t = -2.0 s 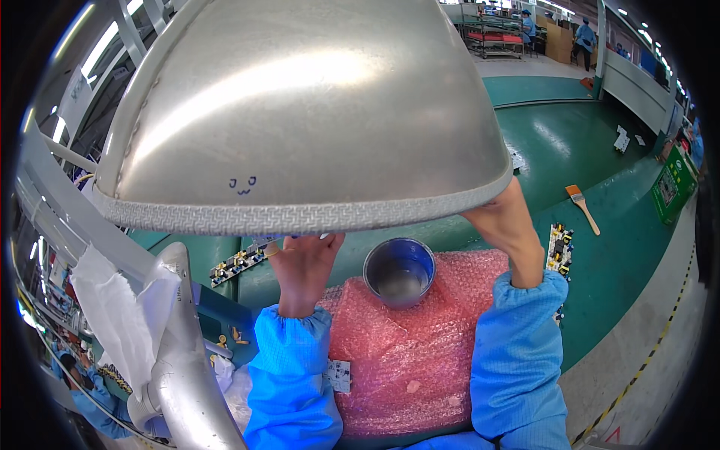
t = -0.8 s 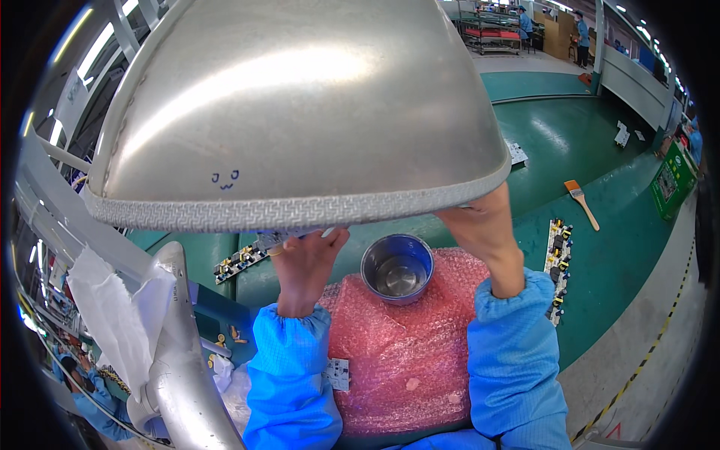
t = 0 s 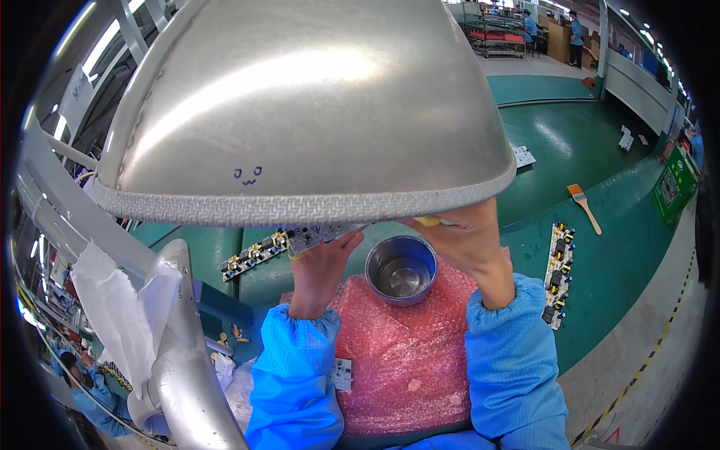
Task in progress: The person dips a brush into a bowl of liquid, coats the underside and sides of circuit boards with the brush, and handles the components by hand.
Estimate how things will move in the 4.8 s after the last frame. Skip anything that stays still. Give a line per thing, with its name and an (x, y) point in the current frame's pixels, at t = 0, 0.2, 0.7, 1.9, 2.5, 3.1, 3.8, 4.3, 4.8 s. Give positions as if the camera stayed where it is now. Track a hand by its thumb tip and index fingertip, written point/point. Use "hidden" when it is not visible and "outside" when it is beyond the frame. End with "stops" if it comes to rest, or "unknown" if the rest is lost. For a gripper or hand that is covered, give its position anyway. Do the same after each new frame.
brush with yellow-wrapped handle: (423, 222) (420, 227) (420, 225) (379, 247) (348, 232) (511, 155) (489, 158) (493, 160) (446, 190)
long white circuit board: (321, 234) (289, 233) (314, 233) (323, 232) (326, 238) (291, 240) (422, 206) (509, 170) (509, 170)
long white circuit board: (254, 255) (254, 255) (254, 255) (254, 255) (254, 255) (254, 255) (254, 255) (254, 255) (351, 232)
left hand: (294, 225)/(319, 207) (282, 227)/(306, 210) (298, 226)/(324, 208) (316, 228)/(330, 214) (313, 226)/(335, 205) (258, 233)/(302, 200) (303, 207)/(330, 207) (328, 197)/(320, 194) (331, 222)/(304, 226)
right hand: (403, 219)/(401, 200) (406, 229)/(402, 208) (403, 231)/(401, 212) (396, 254)/(390, 237) (418, 187)/(415, 174) (488, 155)/(486, 153) (502, 148)/(498, 147) (492, 154)/(488, 153) (455, 179)/(458, 172)

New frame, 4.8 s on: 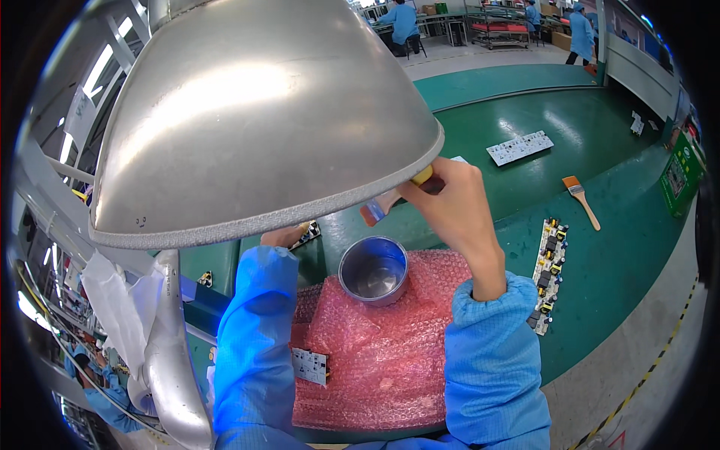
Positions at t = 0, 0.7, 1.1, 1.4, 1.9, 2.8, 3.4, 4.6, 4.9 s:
brush with yellow-wrapped handle: (399, 191) (383, 240) (387, 243) (387, 243) (381, 239) (387, 221) (409, 219) (383, 228) (392, 223)
long white circuit board: (295, 238) (291, 239) (276, 238) (261, 238) (229, 236) (237, 223) (245, 227) (249, 233) (244, 231)
left hand: (314, 224)/(292, 228) (305, 229)/(288, 228) (272, 223)/(276, 215) (257, 225)/(260, 210) (248, 222)/(256, 213) (256, 215)/(267, 203) (261, 217)/(272, 205) (262, 225)/(271, 213) (262, 221)/(274, 217)
right hand: (406, 179)/(413, 172) (384, 231)/(389, 222) (387, 235)/(390, 231) (389, 234)/(392, 225) (384, 223)/(390, 209) (395, 204)/(401, 200) (415, 201)/(419, 190) (406, 198)/(407, 183) (418, 196)/(418, 179)

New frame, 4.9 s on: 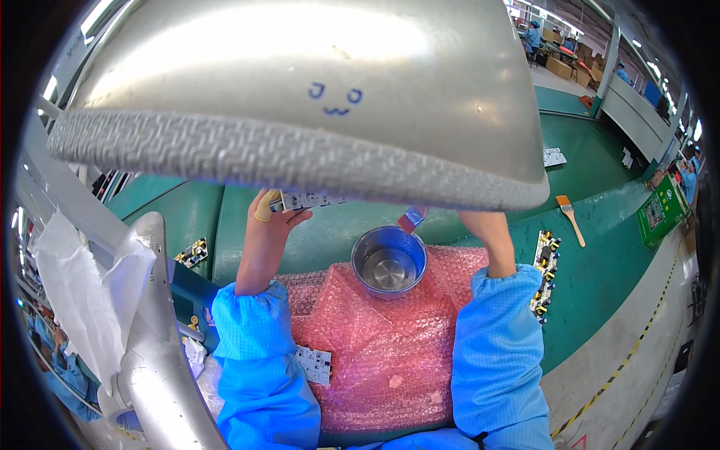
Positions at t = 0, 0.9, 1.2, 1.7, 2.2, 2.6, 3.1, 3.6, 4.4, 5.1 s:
brush with yellow-wrapped handle: (417, 215) (358, 210) (354, 211) hidden hidden hidden (346, 212) hidden hidden hidden
long white circuit board: (309, 200) (325, 216) (328, 218) (314, 219) (318, 221) (320, 223) (363, 224) (295, 217) (289, 215) (285, 215)
left hand: (274, 193)/(288, 191) (304, 196)/(333, 179) (308, 198)/(333, 179) (288, 196)/(321, 177) unknown
right hand: (449, 192)/(450, 176) (418, 180)/(415, 158) (415, 184)/(414, 162) (471, 162)/(465, 151) (476, 161)/(473, 154) (461, 159)/(460, 147) (435, 174)/(430, 157) (488, 161)/(488, 149) (449, 185)/(452, 163) (438, 193)/(439, 169)

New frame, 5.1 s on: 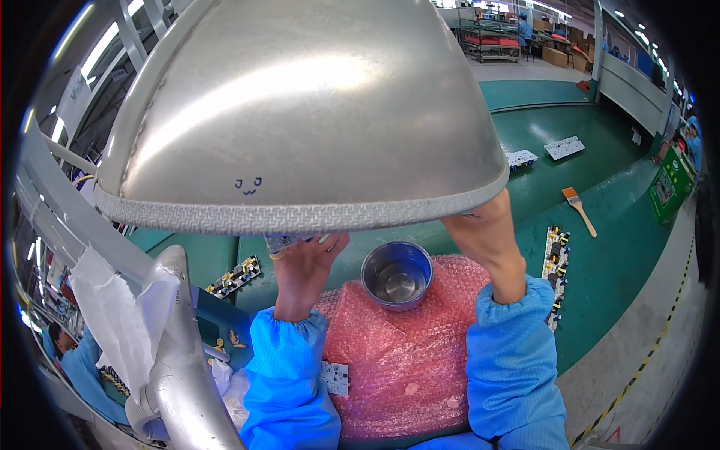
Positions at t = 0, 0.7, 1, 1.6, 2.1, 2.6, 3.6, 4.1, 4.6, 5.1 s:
brush with yellow-wrapped handle: hidden (452, 218) (440, 222) (397, 232) (416, 227) (394, 232) (362, 231) (447, 190) (507, 161) (467, 193)
long white circuit board: (292, 240) (301, 238) (310, 238) (306, 236) (313, 237) (332, 236) (328, 242) (306, 243) (286, 232) (364, 228)
left hand: (278, 226)/(307, 208) (283, 227)/(301, 232) (296, 223)/(320, 205) (301, 226)/(329, 207) (303, 228)/(325, 211) (314, 228)/(338, 212) (321, 229)/(342, 206) (289, 227)/(315, 203) (262, 217)/(293, 201) (294, 238)/(294, 231)
right hand: (424, 205)/(421, 183) (414, 215)/(410, 196) (410, 220)/(405, 202) (405, 234)/(400, 214) (403, 237)/(397, 216) (396, 242)/(389, 221) (416, 193)/(410, 176) (452, 171)/(448, 161) (486, 158)/(484, 157) (475, 162)/(475, 160)

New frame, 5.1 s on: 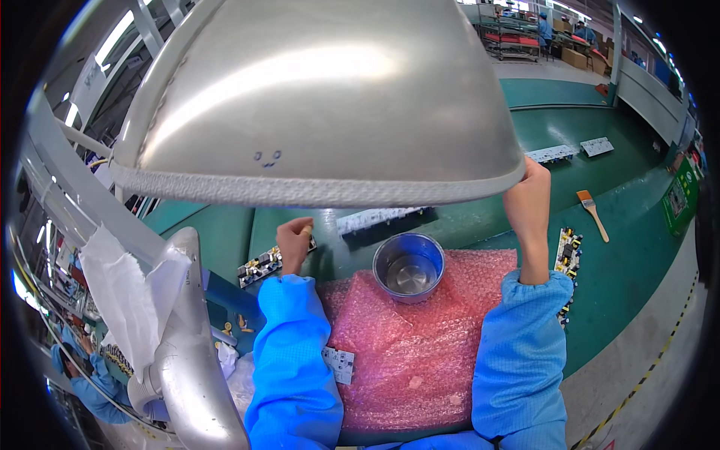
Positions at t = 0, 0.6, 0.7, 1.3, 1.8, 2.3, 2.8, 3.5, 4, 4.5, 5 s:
brush with yellow-wrapped handle: (484, 188) (427, 226) (425, 233) (419, 244) (420, 245) (427, 226) (435, 218) (435, 224) (433, 214) (404, 220) (367, 227)
long white circuit board: (273, 260) (281, 257) (283, 257) (287, 259) (291, 257) (294, 251) (303, 227) (313, 221) (304, 215) (320, 213) (332, 221)
left hand: (310, 226)/(310, 218) (304, 245)/(278, 249) (305, 243)/(278, 249) (308, 252)/(286, 254) (318, 252)/(292, 254) (319, 246)/(296, 250) (309, 219)/(311, 218) (292, 207)/(307, 211) (284, 206)/(302, 203) (307, 204)/(347, 189) (326, 216)/(360, 192)
right hand: (493, 158)/(493, 156) (432, 216)/(433, 210) (428, 226)/(429, 220) (418, 238)/(423, 225) (418, 238)/(424, 224) (434, 210)/(440, 204) (452, 196)/(454, 187) (442, 203)/(441, 194) (464, 185)/(466, 171) (448, 175)/(443, 162) (422, 191)/(422, 172)

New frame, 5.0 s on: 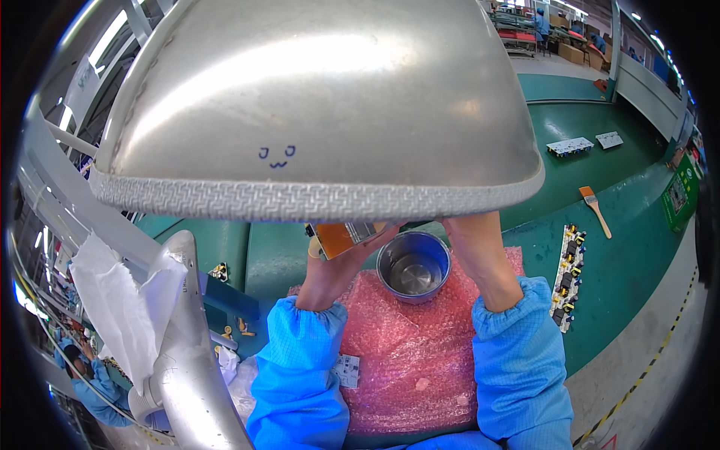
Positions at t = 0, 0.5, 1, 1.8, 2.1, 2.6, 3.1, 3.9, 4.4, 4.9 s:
brush with yellow-wrapped handle: (371, 228) (367, 232) hidden hidden hidden (341, 230) hidden hidden hidden hidden
long white circuit board: (351, 234) (358, 237) (328, 231) (306, 232) (348, 237) (386, 238) (336, 240) (299, 233) stops
left hand: (327, 217)/(361, 191) (332, 216)/(365, 193) (305, 208)/(343, 183) (278, 212)/(329, 182) (316, 213)/(352, 189) (358, 220)/(378, 199) (308, 217)/(347, 192) (274, 216)/(323, 186) (274, 214)/(317, 184) (282, 212)/(320, 186)
right hand: (428, 190)/(427, 170) (430, 193)/(428, 173) (486, 163)/(486, 150) (497, 158)/(500, 151) (470, 161)/(467, 148) (438, 183)/(435, 163) (493, 160)/(491, 148) (481, 178)/(484, 158) (468, 186)/(469, 167) (463, 198)/(461, 175)

